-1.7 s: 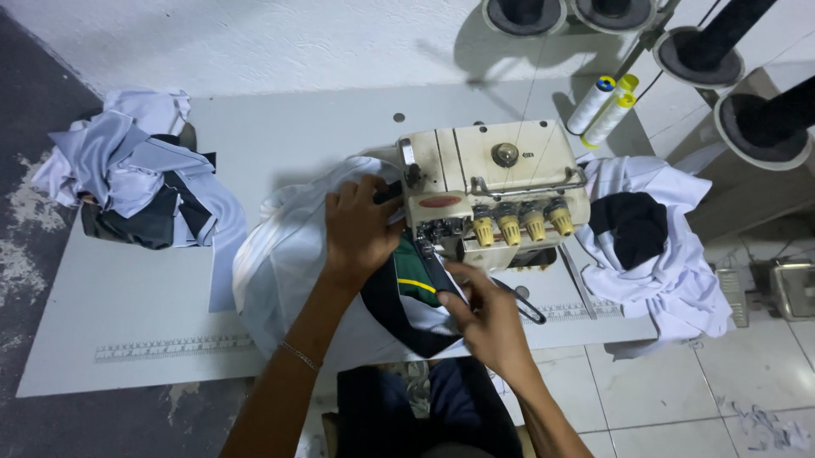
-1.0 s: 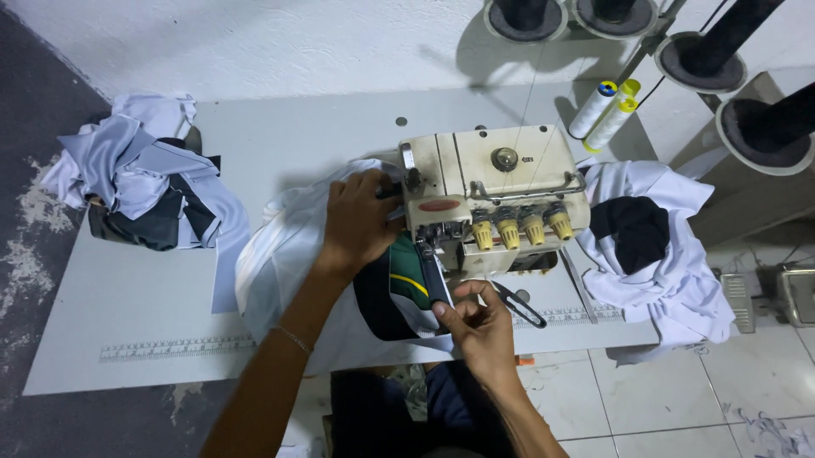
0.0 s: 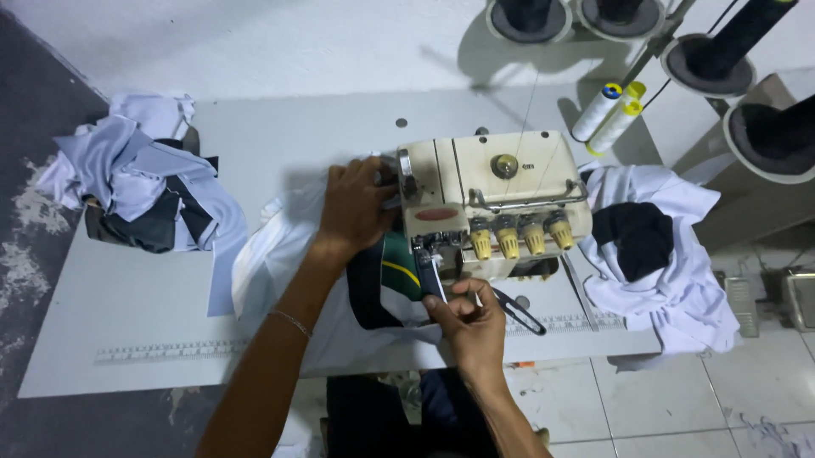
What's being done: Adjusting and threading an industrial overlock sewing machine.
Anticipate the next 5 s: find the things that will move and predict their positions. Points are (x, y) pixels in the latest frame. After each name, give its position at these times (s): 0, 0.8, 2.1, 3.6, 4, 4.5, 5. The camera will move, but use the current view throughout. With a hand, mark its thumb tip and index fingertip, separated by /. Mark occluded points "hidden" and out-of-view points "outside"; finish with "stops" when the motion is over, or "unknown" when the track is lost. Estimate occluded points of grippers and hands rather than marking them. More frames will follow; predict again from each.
white and green jersey with dark collar band: (341, 280) (341, 274) (329, 270) (325, 294) (332, 288) (332, 280) (315, 293)
left hand: (397, 204)/(403, 188) (405, 170)/(378, 166) (394, 338)/(386, 330) (347, 203)/(342, 231) (306, 172)/(308, 175) (407, 393)/(373, 425) (398, 324)/(460, 320)
right hand: (429, 299)/(452, 294) (415, 297)/(440, 287) (441, 303)/(450, 284) (377, 401)/(386, 395) (392, 402)/(393, 355) outside/(406, 446) (415, 378)/(424, 358)

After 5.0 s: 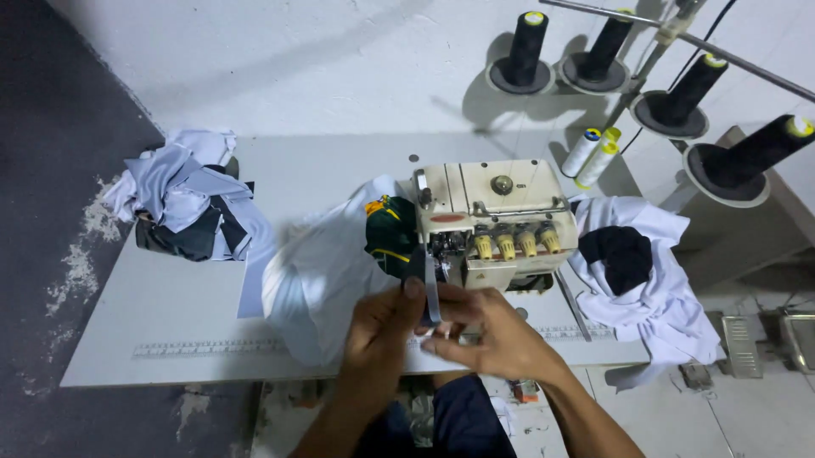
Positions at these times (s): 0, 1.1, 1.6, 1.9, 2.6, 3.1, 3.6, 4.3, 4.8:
left hand: (420, 286)/(465, 292) (440, 283)/(469, 313) (431, 277)/(474, 278) (403, 236)/(449, 237) (369, 245)/(409, 245) (343, 155)/(413, 177) (435, 297)/(441, 302) (411, 248)/(446, 248) (421, 288)/(455, 312)
right hand: (428, 353)/(435, 338) (431, 341)/(435, 352) (435, 354)/(428, 307) (433, 335)/(423, 317) (420, 334)/(420, 307) (425, 295)/(422, 286) (460, 415)/(441, 316) (455, 431)/(439, 401) (487, 416)/(472, 395)

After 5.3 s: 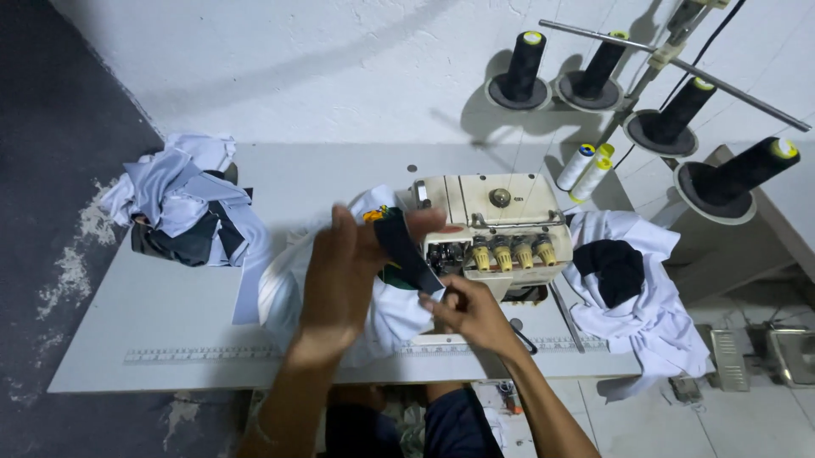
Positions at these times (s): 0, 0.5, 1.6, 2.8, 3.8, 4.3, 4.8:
white and green jersey with dark collar band: (363, 282) (343, 281) (350, 284) (353, 315) (372, 302) (384, 301) (384, 285)
left hand: (340, 210)/(425, 224) (427, 258)/(453, 275) (388, 265)/(399, 262) (424, 443)/(397, 451) (396, 405)/(380, 383) (417, 390)/(402, 374) (384, 374)/(379, 382)
right hand: (424, 313)/(424, 292) (441, 358)/(441, 327) (450, 396)/(463, 287) outside/(419, 391) (440, 421)/(441, 404) (447, 411)/(454, 398) (404, 389)/(402, 392)

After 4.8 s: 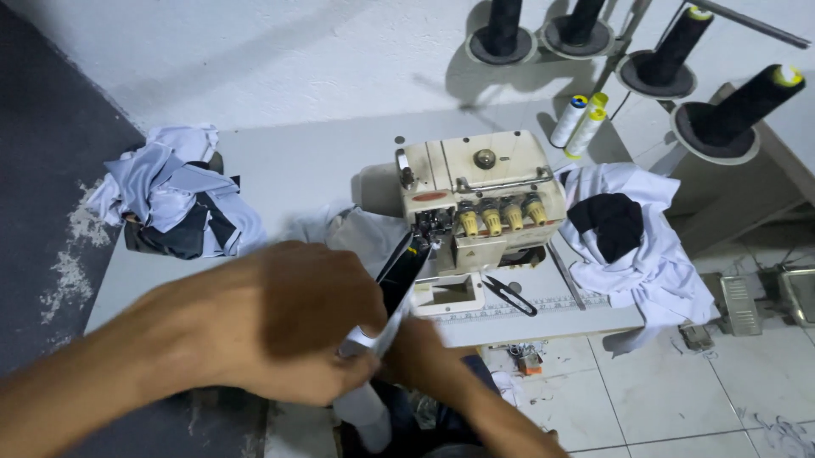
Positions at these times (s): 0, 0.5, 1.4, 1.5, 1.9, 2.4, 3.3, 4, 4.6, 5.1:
white and green jersey with dark collar band: (372, 261) (355, 277) (353, 283) (354, 288) (354, 287) (353, 284) (357, 275) (356, 272) (353, 269) (348, 274)
left hand: (361, 350)/(360, 358) (326, 360)/(301, 358) (396, 413)/(375, 376) (423, 428)/(401, 370) (403, 323)/(404, 304) (387, 294)/(401, 288) (388, 287)/(398, 283) (387, 291)/(390, 285) (331, 248)/(349, 247) (383, 295)/(382, 264)
right hand: (407, 360)/(406, 363) (392, 307)/(391, 279) (432, 377)/(431, 376) (442, 387)/(440, 387) (444, 391)/(448, 387) (442, 384)/(449, 386) (440, 367)/(447, 369) (439, 353)/(447, 357) (432, 343)/(433, 338) (428, 336)/(430, 337)

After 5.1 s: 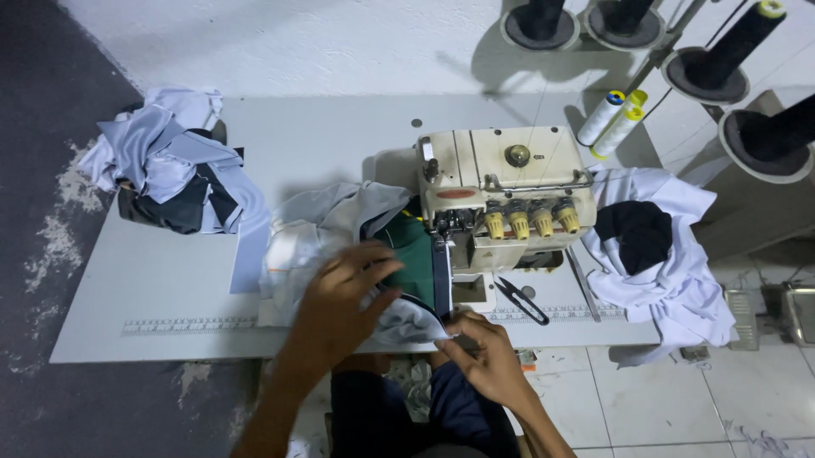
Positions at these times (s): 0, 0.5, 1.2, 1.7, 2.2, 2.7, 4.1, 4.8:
white and green jersey with dark collar band: (359, 267) (358, 264) (349, 268) (347, 265) (340, 256) (334, 265) (337, 258) (324, 269)
black thread snips: (522, 300) (522, 300) (522, 300) (522, 300) (522, 300) (505, 292) (512, 280) (529, 307)
left hand: (396, 293)/(397, 261) (417, 281)/(408, 273) (437, 269)/(411, 243) (433, 274)/(410, 235) (415, 238)/(405, 188) (383, 230)/(373, 187) (400, 293)/(382, 235) (389, 180)/(381, 159)
right hand: (439, 339)/(440, 339) (475, 325)/(470, 312) (413, 310)/(422, 326) (412, 301)/(403, 302) (401, 307)/(394, 295) (495, 307)/(493, 295) (516, 300)/(517, 280) (634, 218)/(631, 206)

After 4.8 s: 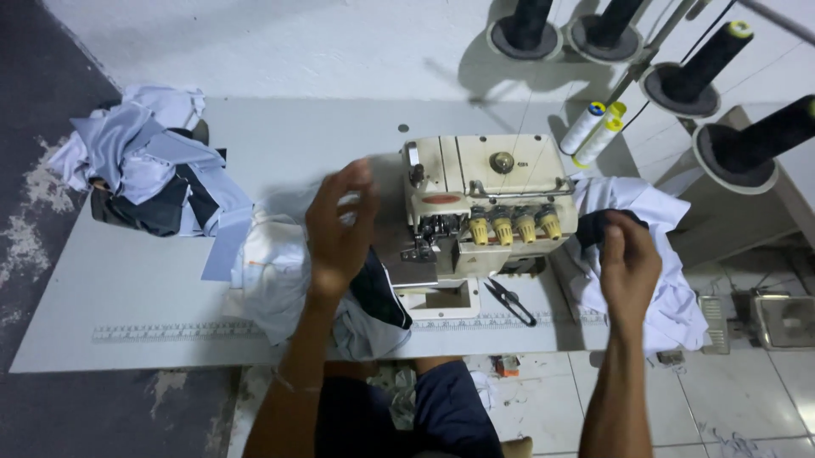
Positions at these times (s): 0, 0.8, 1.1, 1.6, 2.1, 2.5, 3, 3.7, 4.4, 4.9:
left hand: (374, 186)/(367, 165) (422, 162)/(428, 134) (422, 162)/(433, 144) (421, 162)/(431, 157) (426, 236)/(418, 236) (434, 235)/(409, 240) (424, 226)/(417, 233) (416, 241)/(421, 241) (417, 232)/(421, 242) (426, 248)/(421, 248)
right hand: (614, 227)/(611, 215) (557, 182)/(562, 198) (567, 206)/(565, 191) (415, 278)/(417, 257) (470, 271)/(464, 264) (477, 276)/(470, 271) (461, 280)/(455, 275) (465, 272)/(460, 269) (463, 281)/(459, 276) (461, 283)/(455, 280)

